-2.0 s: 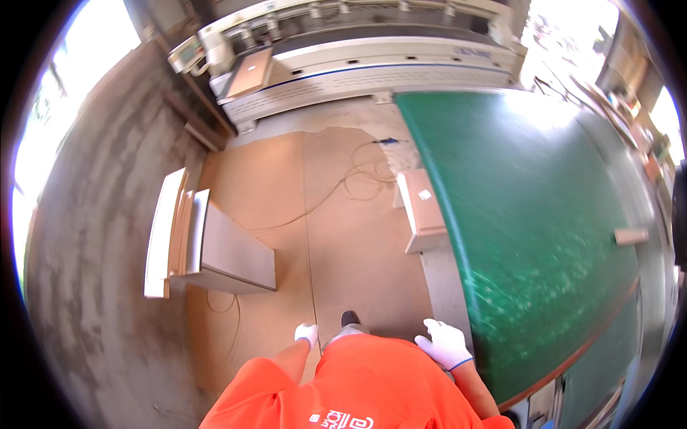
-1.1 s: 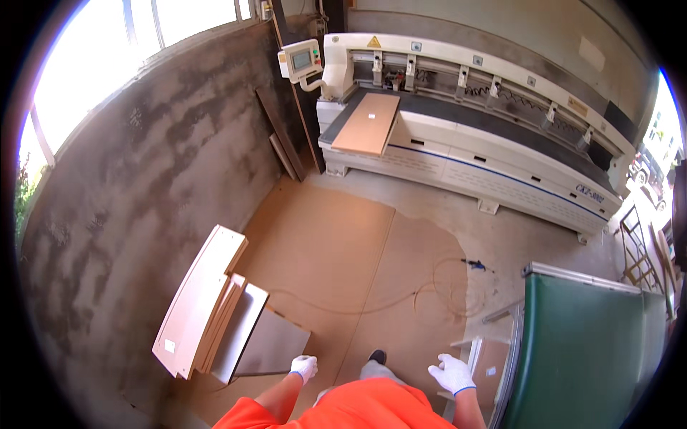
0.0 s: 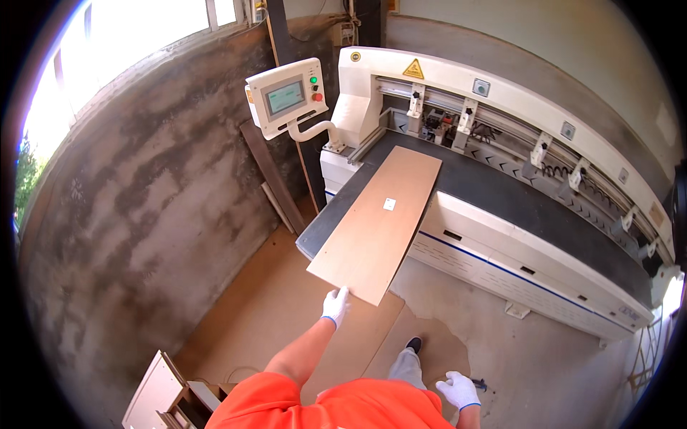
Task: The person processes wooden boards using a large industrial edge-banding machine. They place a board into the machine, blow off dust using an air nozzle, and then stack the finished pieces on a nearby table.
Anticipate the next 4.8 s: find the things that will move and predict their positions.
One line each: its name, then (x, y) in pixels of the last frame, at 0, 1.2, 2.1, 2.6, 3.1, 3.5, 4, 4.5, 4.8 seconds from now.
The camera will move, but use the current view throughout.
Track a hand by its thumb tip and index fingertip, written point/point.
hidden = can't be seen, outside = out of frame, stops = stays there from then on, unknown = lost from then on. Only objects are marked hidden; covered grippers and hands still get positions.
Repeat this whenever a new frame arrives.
wide wooden board with white label: (382, 217) (401, 188) (408, 177) (408, 181) (408, 183) (408, 186) stops
left hand: (344, 290)/(341, 293) (365, 277)/(332, 271) (378, 266)/(342, 261) (378, 268)/(340, 264) unknown
right hand: (438, 383)/(449, 374) (409, 225)/(416, 208) unknown

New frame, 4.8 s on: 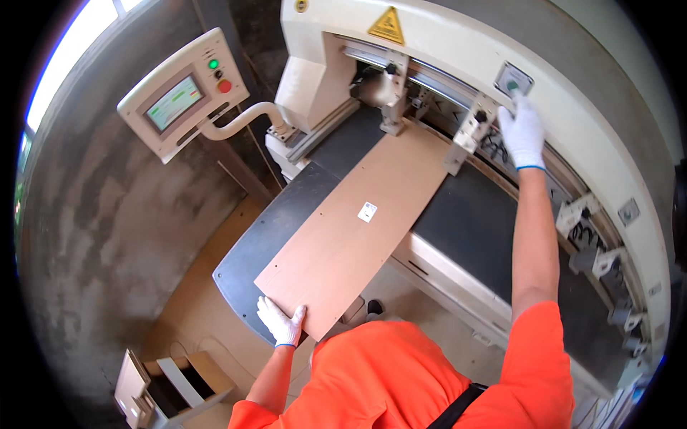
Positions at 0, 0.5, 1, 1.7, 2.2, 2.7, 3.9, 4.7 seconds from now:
blue and black air blow gun with hose: hidden (421, 396) (421, 396) (421, 396) (440, 415) outside (400, 359) (461, 337)
left hand: (301, 308)/(266, 298) (302, 306)/(301, 283) (337, 373)/(353, 362) (351, 386)/(346, 385) (417, 420)/(414, 422) outside (327, 316)/(336, 318) (318, 307)/(325, 311)
right hand: (505, 107)/(513, 98) (371, 405)/(378, 406) outside outside outside outside (386, 388)/(402, 384) (460, 356)/(469, 360)

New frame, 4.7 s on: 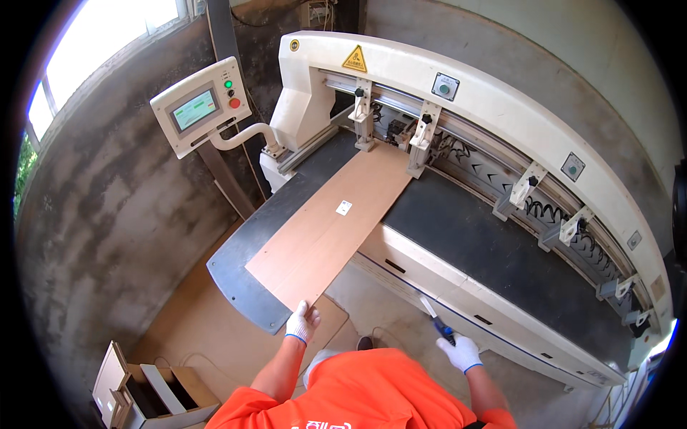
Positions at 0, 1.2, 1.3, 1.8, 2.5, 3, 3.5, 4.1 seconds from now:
wide wooden board with white label: (336, 217) (377, 229) (392, 219) (425, 183) (438, 181) (428, 216) stops
blue and black air blow gun with hose: (443, 329) (405, 264) (417, 266) (459, 303) (553, 236) (459, 338) (392, 354) (349, 386)
left hand: (302, 300)/(308, 304) (256, 291)/(254, 293) (268, 249)/(265, 254) (409, 228)/(403, 203) (396, 222)/(396, 199) (379, 238)/(379, 220) (376, 280)/(383, 272) (370, 320)/(372, 320)
right hand: (442, 339)/(453, 345) (407, 261)/(397, 267) (418, 261)/(407, 266) (453, 292)/(444, 301) (545, 221)/(542, 228) (461, 331)/(453, 340) (385, 366)/(389, 368) (328, 407)/(335, 407)

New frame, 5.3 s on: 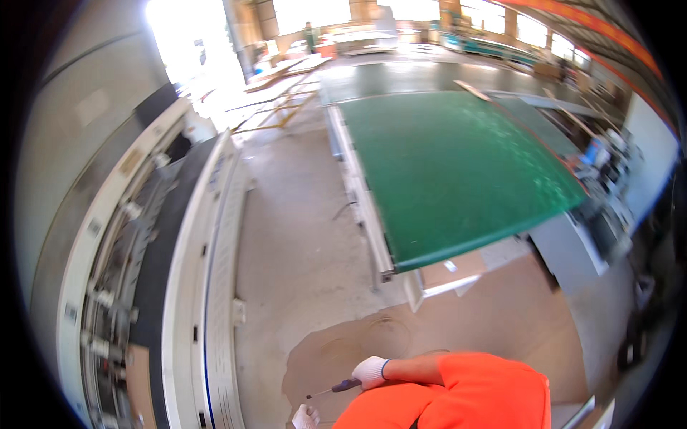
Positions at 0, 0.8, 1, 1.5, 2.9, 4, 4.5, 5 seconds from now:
blue and black air blow gun with hose: (346, 385) (384, 427) (372, 413) (376, 372) (333, 364) (360, 419) (321, 370) (285, 361)
left hand: (314, 405)/(312, 398) outside outside (373, 419)/(372, 417) outside outside outside (290, 416)/(293, 415)
right hand: (366, 386)/(366, 382) (393, 418)/(391, 415) (384, 403)/(381, 399) (389, 364)/(389, 358) (342, 374)/(346, 365) (370, 423)/(364, 411) (327, 381)/(332, 372) (291, 367)/(293, 356)

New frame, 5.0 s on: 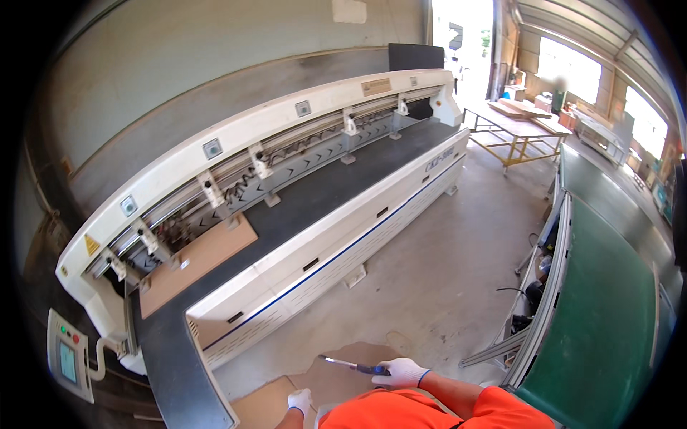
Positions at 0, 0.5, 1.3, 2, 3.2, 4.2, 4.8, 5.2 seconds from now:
wide wooden board with white label: (194, 264) (194, 264) (194, 264) (195, 259) (327, 205) (367, 172) stops
blue and black air blow gun with hose: (372, 370) (394, 318) (356, 262) (346, 254) (349, 221) (401, 201) (353, 342) (340, 407)
left hand: (306, 388)/(309, 390) (278, 268)/(272, 266) (261, 243)/(253, 241) (264, 241)/(252, 241) (278, 248)/(261, 252) (314, 247)/(314, 250) (308, 409)/(307, 399) outside
right hand: (374, 380)/(380, 370) (389, 330)/(394, 330) (354, 271)/(357, 273) (343, 261)/(347, 264) (349, 223)/(357, 230) (397, 204)/(407, 212) (371, 337)/(367, 334) (352, 405)/(348, 401)

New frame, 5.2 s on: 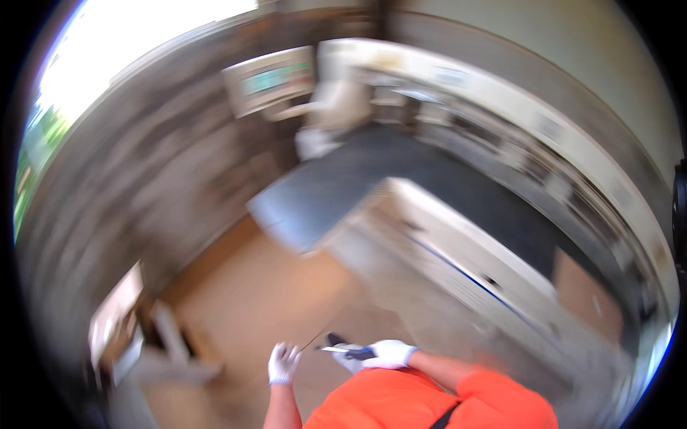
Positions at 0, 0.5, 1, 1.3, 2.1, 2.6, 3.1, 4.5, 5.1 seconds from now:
blue and black air blow gun with hose: (360, 353) (274, 287) (236, 295) (229, 299) (337, 242) (420, 224) (413, 182) (428, 141) (419, 135)
narrow wooden board with label: hidden (103, 331) (106, 329) (111, 329) (288, 202) (389, 188) (377, 164) hidden hidden
narrow wooden board with label: hidden hidden hidden (112, 333) (276, 213) (359, 176) (392, 164) stops
white sliding machine clamp with black knob: (443, 110) (443, 110) (443, 110) (443, 110) (443, 110) (443, 110) (443, 110) (426, 103) (420, 99)
left hand: (276, 344)/(282, 351) (221, 385)/(226, 384) (123, 318)/(133, 333) (137, 334)/(141, 333) (295, 256)/(304, 261) (352, 203)/(354, 212) (377, 186)/(369, 183) (429, 100)/(426, 115) (419, 97)/(420, 105)
right hand: (364, 365)/(365, 359) (276, 295)/(285, 295) (239, 305)/(245, 305) (232, 308)/(237, 311) (324, 255)/(325, 250) (406, 232)/(410, 229) (404, 183)/(404, 188) (422, 145)/(431, 142) (413, 141)/(422, 140)

